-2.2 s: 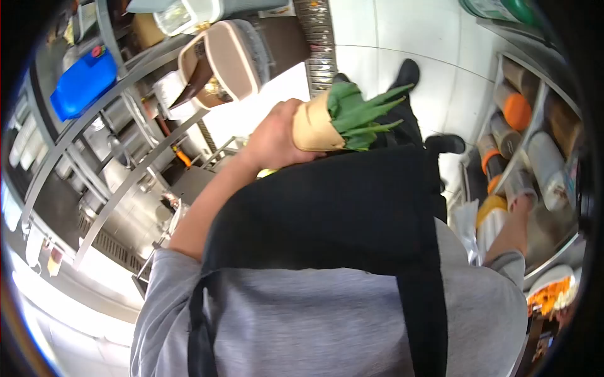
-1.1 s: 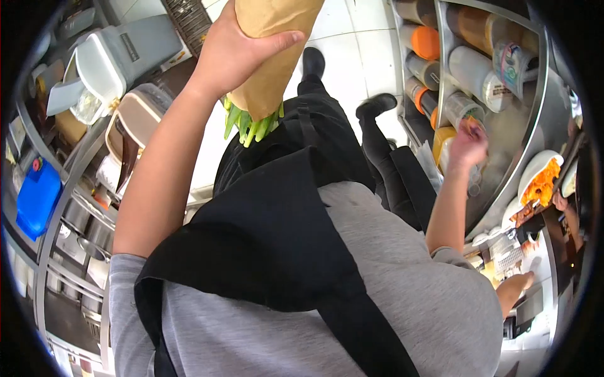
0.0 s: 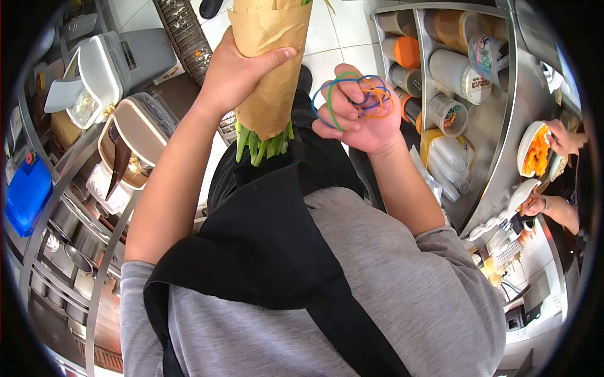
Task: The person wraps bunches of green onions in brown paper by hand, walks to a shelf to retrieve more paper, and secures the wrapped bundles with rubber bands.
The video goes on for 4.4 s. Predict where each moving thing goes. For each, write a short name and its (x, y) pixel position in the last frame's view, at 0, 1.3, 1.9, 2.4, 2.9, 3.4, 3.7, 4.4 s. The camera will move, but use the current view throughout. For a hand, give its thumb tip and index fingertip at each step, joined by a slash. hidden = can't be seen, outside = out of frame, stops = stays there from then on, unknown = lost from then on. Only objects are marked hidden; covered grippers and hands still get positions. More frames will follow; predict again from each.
paper-wrapped green onion bundle: (267, 66) (322, 63) outside outside (421, 47) (343, 297) (319, 317) (325, 324)
bunch of colored rubber bands: (351, 99) (457, 165) (511, 17) hidden (469, 281) (305, 335) (273, 335) (279, 328)
left hand: (292, 50)/(270, 29) (354, 43)/(338, 27) outside outside (387, 77)/(452, 54) (322, 295)/(355, 297) (308, 316)/(328, 318) (322, 326)/(327, 325)
right hand: (375, 72)/(366, 97) (478, 161)/(474, 170) unknown

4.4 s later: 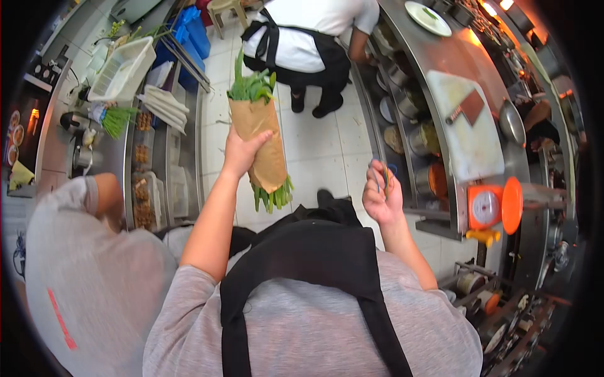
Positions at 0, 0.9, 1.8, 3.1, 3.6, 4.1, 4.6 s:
paper-wrapped green onion bundle: (259, 139) (142, 35) (122, 30) (128, 16) stops
bunch of colored rubber bands: (384, 176) (217, 10) outside (148, 14) stops
single blue rubber band: hidden hidden hidden hidden (150, 17) (145, 18) (143, 4)
left hand: (268, 132)/(257, 115) (130, 30)/(136, 30) (113, 29)/(114, 33) (131, 13)/(122, 20) stops
right hand: (381, 161)/(383, 166) (224, 9)/(221, 8) outside/(161, 0) (141, 11)/(137, 16) (149, 16)/(145, 19) (143, 18)/(143, 18) (143, 3)/(142, 4)

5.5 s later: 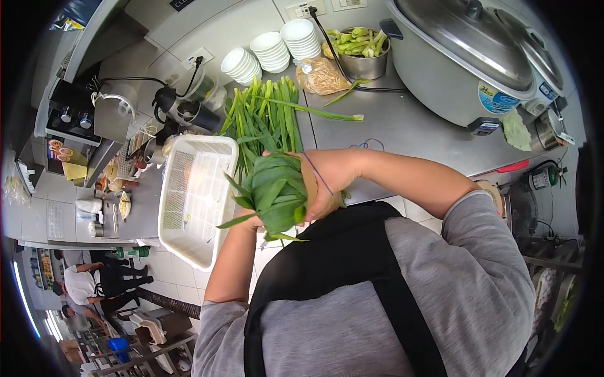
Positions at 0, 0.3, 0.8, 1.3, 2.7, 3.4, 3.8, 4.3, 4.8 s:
paper-wrapped green onion bundle: (293, 188) (291, 168) (323, 181) (348, 180) (339, 87) (361, 46) (369, 59) (365, 68) (347, 98)
single blue rubber band: (318, 173) (292, 149) (284, 159) (271, 159) (308, 113) hidden hidden hidden (298, 80)
left hand: (273, 189)/(287, 159) (209, 177)/(196, 132) (257, 208)/(259, 191) (231, 256)/(278, 236) (352, 191)/(399, 226) (334, 50)/(283, 15) (335, 60)/(303, 20) (318, 76)/(293, 41) (286, 47)/(300, 78)
right hand: (306, 215)/(277, 190) (272, 193)/(250, 143) (276, 201)/(258, 155) (333, 209)/(292, 163) (320, 39)/(293, 35) (329, 49)/outside (333, 67)/(316, 23) (322, 82)/(302, 45) (320, 115)/(300, 73)

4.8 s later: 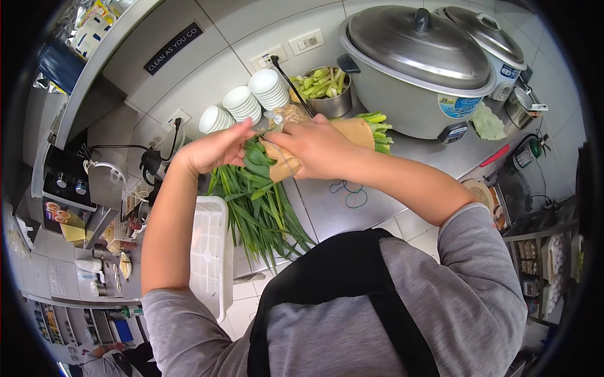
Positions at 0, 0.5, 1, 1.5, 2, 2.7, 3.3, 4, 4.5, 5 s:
paper-wrapped green onion bundle: (316, 146) (299, 157) (281, 154) (315, 133) (388, 148) (394, 151) stops
single blue rubber band: (269, 139) (294, 140) (278, 124) (299, 125) (381, 140) (381, 140) (381, 140) hidden hidden hidden
white plastic basket: (208, 256) (208, 256) (208, 256) (208, 256) (208, 256) (208, 256) (165, 278) (142, 269) hidden hidden
left hand: (252, 116)/(270, 138) (217, 155)/(244, 124) (249, 133)/(254, 112) (263, 116)/(283, 94) (361, 199)/(361, 180) (260, 225)/(257, 217) (196, 302)/(189, 297) (159, 279)/(151, 273) (284, 247)/(275, 232) (473, 248)/(486, 231)
right hand: (294, 169)/(269, 135) (275, 174)/(278, 89) (257, 156)/(273, 86) (355, 198)/(362, 123) (406, 179)/(412, 141) (345, 198)/(337, 185) (338, 198)/(331, 186) (339, 195)/(332, 184) (395, 231)/(396, 217) (549, 265)/(556, 258)

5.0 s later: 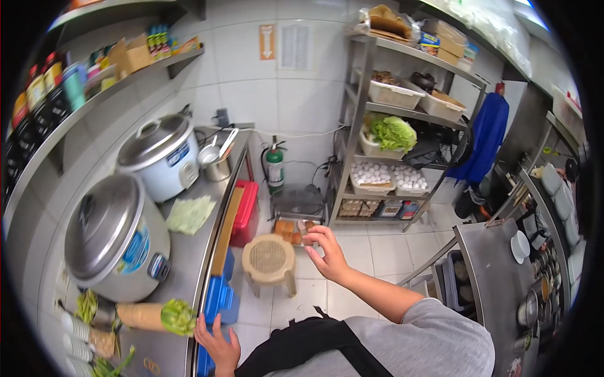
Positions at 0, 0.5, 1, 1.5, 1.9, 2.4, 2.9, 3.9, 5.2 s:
stack of brown paper in plastic bag: (387, 24) (387, 24) (387, 24) (395, 29) (397, 31) (401, 32) (398, 31) (395, 29) (394, 26)
left hand: (227, 329)/(215, 315) (276, 186)/(277, 168) (358, 66)/(367, 60) (382, 22)/(386, 18) (386, 20)/(389, 20) (394, 37)/(396, 26) (393, 19)/(397, 19) (389, 20)/(386, 21) (375, 22)/(371, 21)
right hand: (305, 248)/(305, 236) (382, 125)/(382, 121) (410, 50)/(411, 48) (404, 28)/(406, 24) (411, 35)/(413, 30) (415, 37)/(417, 36) (407, 34)/(409, 32) (408, 25)/(410, 20) (415, 26)/(416, 26)

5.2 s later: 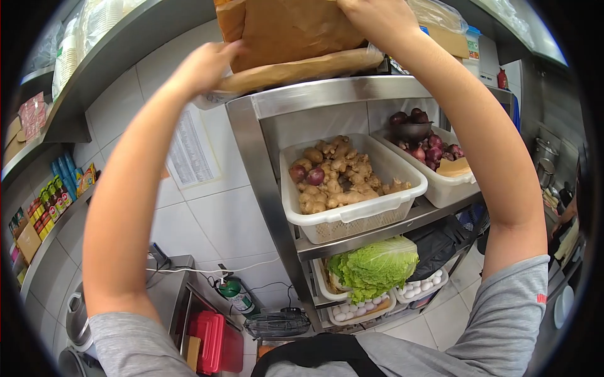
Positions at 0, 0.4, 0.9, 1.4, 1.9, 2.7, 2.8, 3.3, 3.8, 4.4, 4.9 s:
sheet of brown paper: (302, 71) (302, 71) (259, 59) (403, 18) (437, 252) hidden hidden hidden hidden hidden hidden
stack of brown paper in plastic bag: (297, 36) (269, 35) (246, 29) (282, 44) (242, 69) hidden hidden hidden hidden hidden hidden
left hand: (239, 51)/(238, 56) (203, 68)/(207, 59) (213, 72)/(204, 60) (239, 77)/(227, 52) (198, 165)/(188, 133) unknown
right hand: (351, 10)/(355, 10) (305, 26)/(304, 21) (280, 40)/(275, 37) unknown

